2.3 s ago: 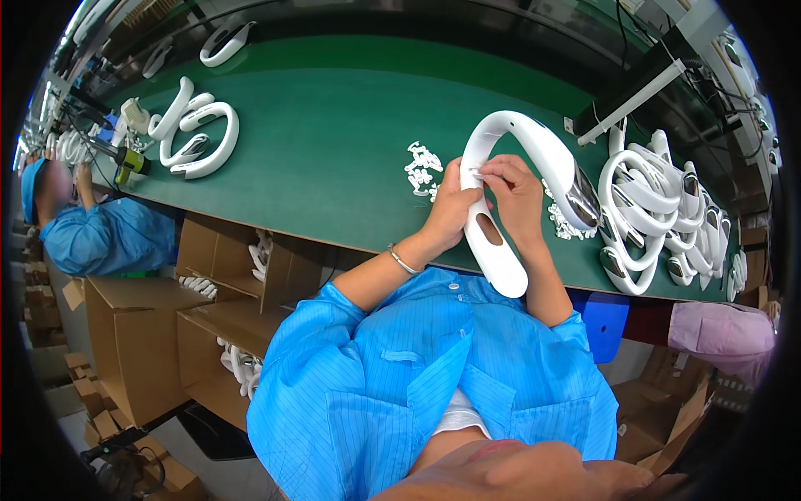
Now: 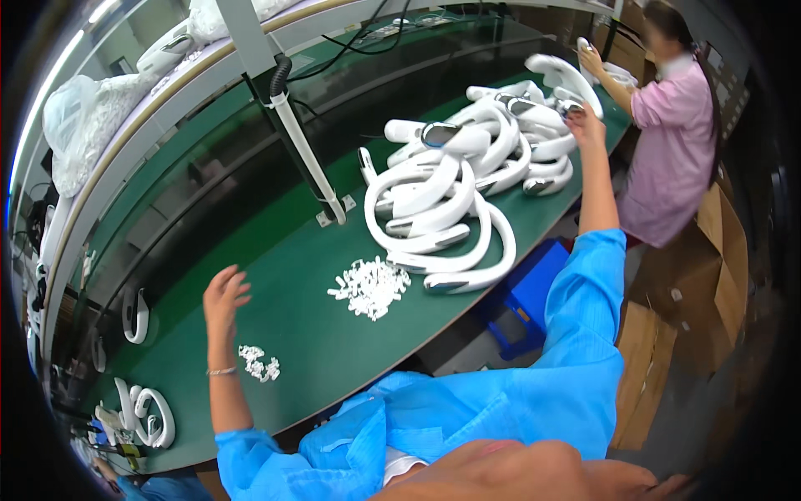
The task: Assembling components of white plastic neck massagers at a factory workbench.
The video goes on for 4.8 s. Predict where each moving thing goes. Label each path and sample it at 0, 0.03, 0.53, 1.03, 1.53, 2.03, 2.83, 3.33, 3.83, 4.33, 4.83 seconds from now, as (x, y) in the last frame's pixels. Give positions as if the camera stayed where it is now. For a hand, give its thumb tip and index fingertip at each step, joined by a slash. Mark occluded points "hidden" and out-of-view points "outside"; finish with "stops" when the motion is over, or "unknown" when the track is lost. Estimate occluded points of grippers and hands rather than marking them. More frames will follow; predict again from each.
white neck massager: (135, 331) (135, 331) (135, 331) (135, 331) (168, 324) (213, 291) (316, 288) (326, 290) (324, 301) (271, 347) (289, 312)
small white plastic cap: hidden hidden hidden hidden hidden (311, 276) (282, 329) (287, 340) hidden hidden hidden
left hand: (235, 277)/(235, 267) (225, 288)/(224, 279) (180, 356)/(180, 356) (143, 355)/(144, 360) (155, 326)/(159, 330) (178, 313)/(182, 307) (288, 343)/(276, 321) (284, 345)/(279, 325) (277, 345)/(284, 334) (249, 388)/(252, 377) (272, 370)/(267, 354)

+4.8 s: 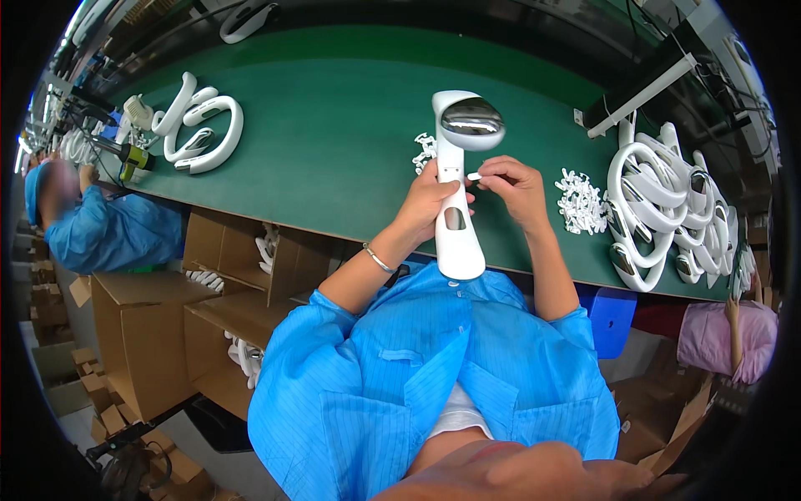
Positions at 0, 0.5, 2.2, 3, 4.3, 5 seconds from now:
white neck massager: (448, 138) (497, 137) (737, 237) hidden hidden hidden
white neck massager: (235, 31) (235, 31) (235, 31) (235, 31) (478, 76) (545, 164)
left hand: (459, 183)/(457, 164) (482, 184)/(483, 168) (353, 81)/(347, 75) (273, 54)/(265, 54) (465, 105)/(463, 90) (521, 178)/(521, 163)
right hand: (483, 181)/(480, 176) (488, 187)/(486, 181) (731, 251)/(726, 250) unknown

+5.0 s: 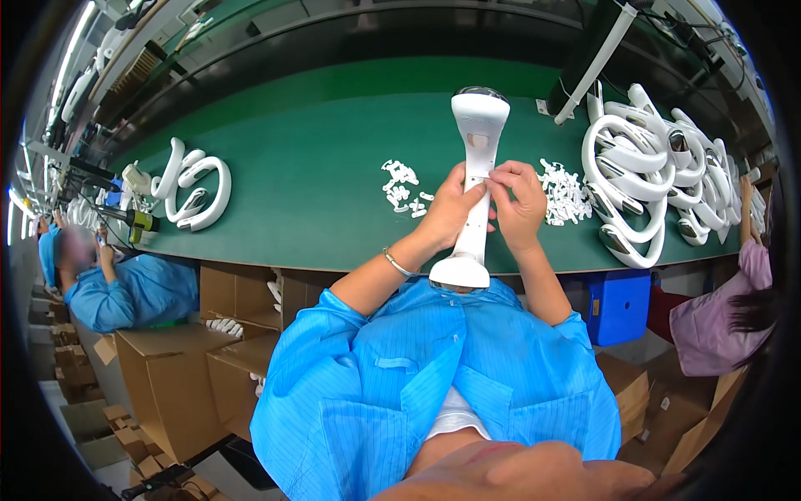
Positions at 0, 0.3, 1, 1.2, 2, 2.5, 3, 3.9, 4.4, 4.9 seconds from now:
white neck massager: (478, 169) (466, 179) (456, 174) (459, 182) (456, 191) (447, 191) (379, 202) (392, 187) (409, 162) (419, 180)
small white plastic cap: (486, 179) (482, 183) (478, 197) hidden hidden hidden hidden hidden hidden hidden
left hand: (484, 184)/(485, 169) (477, 185)/(476, 166) (469, 190)/(465, 172) (474, 197)/(471, 177) (463, 209)/(465, 181) (460, 204)/(463, 185) (408, 223)/(412, 205) (427, 213)/(422, 196) (435, 218)/(427, 191) (436, 224)/(435, 198)
right hand: (493, 180)/(495, 172) (491, 189)/(491, 180) (485, 197)/(484, 186) (483, 200)/(485, 188) (480, 207)/(488, 183) (470, 204)/(469, 177) (441, 179)/(434, 169) (455, 191)/(446, 190) (445, 214)/(436, 214) (445, 225)/(442, 215)

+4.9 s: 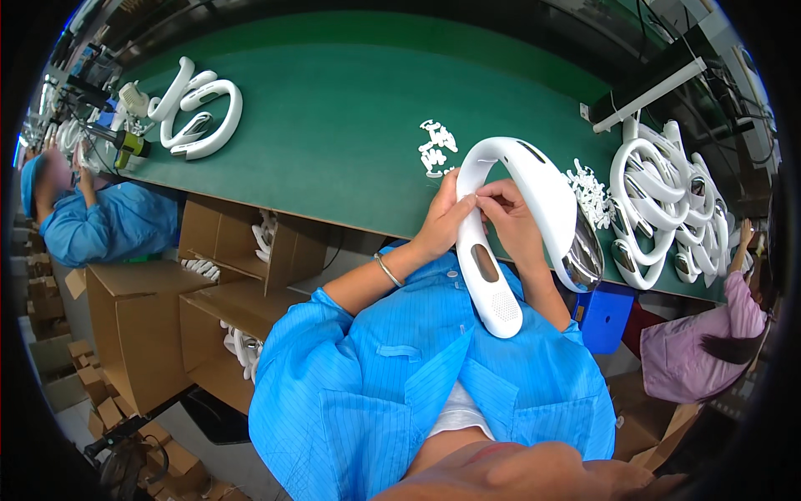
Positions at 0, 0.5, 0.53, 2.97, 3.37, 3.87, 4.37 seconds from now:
white neck massager: (235, 103) (235, 103) (235, 103) (235, 103) (242, 95) (282, 85) (284, 91)
left hand: (474, 197)/(475, 171) (473, 199)/(477, 169) (472, 199)/(475, 169) (234, 129)/(228, 120) (239, 133)/(228, 125) (306, 92)/(270, 76) (274, 92)/(287, 93)
right hand: (481, 200)/(480, 190) (483, 191)/(482, 177) (481, 192)/(480, 178) (727, 240)/(730, 233) (482, 147)/(480, 129) (467, 140)/(467, 139) (473, 147)/(471, 139)

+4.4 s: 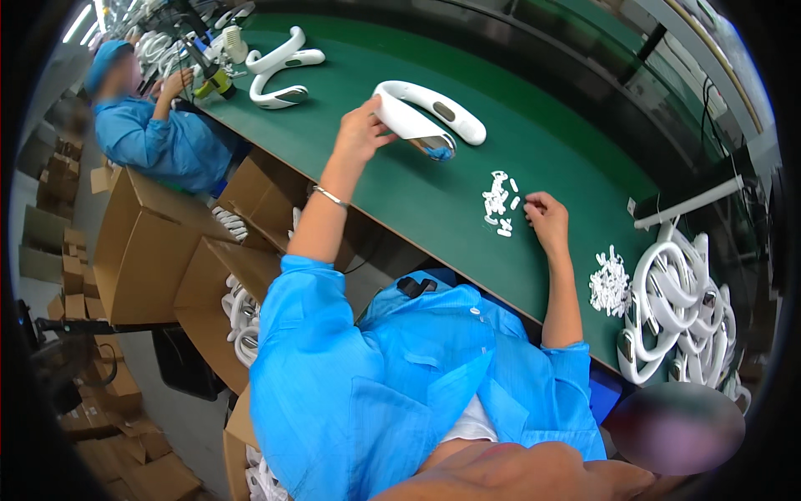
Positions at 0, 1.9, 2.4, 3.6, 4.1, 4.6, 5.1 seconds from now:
white neck massager: (390, 98) (544, 185) (551, 209) (521, 219) (556, 217) (561, 222) (561, 235)
small white plastic cap: hidden hidden hidden (610, 248) (553, 231) hidden hidden
left hand: (377, 95)/(385, 101) (515, 219)/(524, 206) (522, 232)/(528, 218) (531, 249)/(525, 244) (550, 253)/(552, 227) (544, 237)/(553, 233) (549, 249)/(554, 249)
right hand: (528, 207)/(528, 199) (525, 224)/(526, 216) (540, 241)/(538, 233) (610, 258)/(611, 250) (559, 236)/(568, 226) (548, 246)/(551, 232) (556, 253)/(557, 235)

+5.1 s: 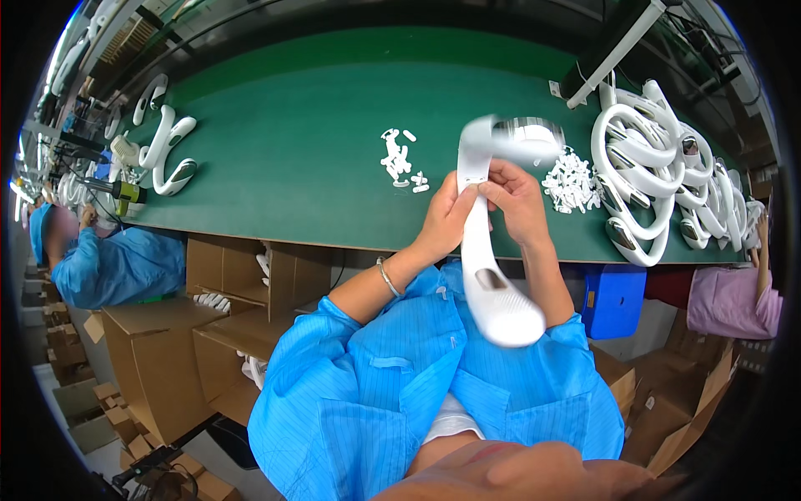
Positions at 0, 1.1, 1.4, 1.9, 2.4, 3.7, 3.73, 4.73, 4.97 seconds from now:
white neck massager: (473, 165) (478, 159) (547, 143) (752, 205) hidden hidden hidden hidden hidden
white neck massager: (145, 99) (145, 99) (145, 99) (145, 99) (145, 99) (194, 54) (198, 49) (275, 92) (250, 73)
left hand: (473, 184)/(482, 180) (475, 168)/(478, 166) (535, 162)/(528, 134) (507, 266)/(533, 230) (514, 266)/(541, 227) (212, 74)/(203, 77) (213, 71)/(207, 74) (325, 144)/(306, 134) (300, 119)/(280, 109)
right hand: (484, 184)/(478, 164) (501, 195)/(488, 179) (565, 218)/(546, 185) (740, 225)/(740, 226) (724, 229)/(719, 243) (440, 168)/(434, 158) (439, 167)/(435, 157) (435, 145)/(435, 138) (444, 136)/(439, 131)

